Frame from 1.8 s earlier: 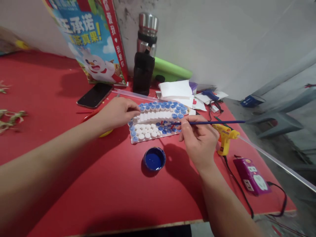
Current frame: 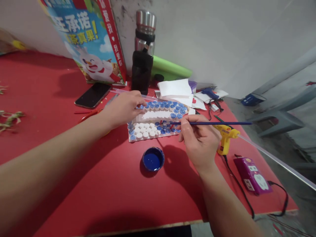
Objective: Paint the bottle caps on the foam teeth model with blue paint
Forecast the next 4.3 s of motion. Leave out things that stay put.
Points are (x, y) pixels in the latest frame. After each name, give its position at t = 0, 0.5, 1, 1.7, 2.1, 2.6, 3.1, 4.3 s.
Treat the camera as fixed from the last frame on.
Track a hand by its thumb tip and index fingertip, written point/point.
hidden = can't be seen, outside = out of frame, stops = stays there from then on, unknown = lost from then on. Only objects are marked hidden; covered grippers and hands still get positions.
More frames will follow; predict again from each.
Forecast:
blue paintbrush: (208, 123) (207, 123) (209, 123) (206, 123) (206, 124) (207, 124) (207, 124) (211, 133)
left hand: (144, 110)/(146, 109) (140, 110)/(140, 116) (142, 105)/(141, 108) (134, 113)/(139, 114) (136, 115)/(137, 118) (137, 105)/(135, 107) (127, 107)/(123, 112) (115, 98)/(118, 100)

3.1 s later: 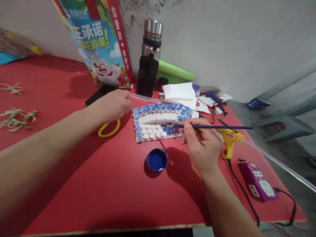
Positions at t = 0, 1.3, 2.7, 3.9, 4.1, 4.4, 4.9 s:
blue paintbrush: (211, 127) (215, 135) (213, 139) (218, 141) (220, 140) (232, 131) (218, 133)
small jar of blue paint: (157, 161) (157, 161) (157, 161) (157, 161) (157, 161) (146, 137) (146, 136)
left hand: (133, 109)/(128, 113) (123, 100)/(126, 102) (120, 114)/(118, 120) (157, 175)/(159, 142) (158, 171)/(161, 153) (151, 150)/(149, 129) (147, 144)/(149, 125)
right hand: (186, 124)/(184, 127) (190, 125)/(185, 123) (191, 127)/(185, 119) (195, 127)/(188, 119) (195, 126)/(189, 119) (212, 120)/(198, 119) (194, 130)/(181, 135)

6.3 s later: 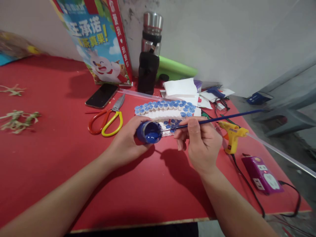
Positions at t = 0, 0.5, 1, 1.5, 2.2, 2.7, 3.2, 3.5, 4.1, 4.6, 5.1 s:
blue paintbrush: (210, 120) (222, 121) (204, 121) (201, 121) (197, 119) stops
small jar of blue paint: (150, 133) (143, 127) (132, 118) (133, 119) (133, 119) (135, 120) stops
left hand: (152, 141)/(152, 122) (150, 136)/(145, 117) (142, 127)/(132, 110) (143, 128)/(133, 112) (143, 128)/(133, 111) (144, 129)/(135, 113) stops
right hand: (191, 119)/(183, 126) (203, 114)/(193, 122) (183, 117)/(180, 121) (181, 119)/(178, 123) (179, 119)/(177, 123) (177, 119)/(175, 122) (177, 120)/(175, 122) (176, 119)/(175, 122) (177, 118)/(176, 122) stops

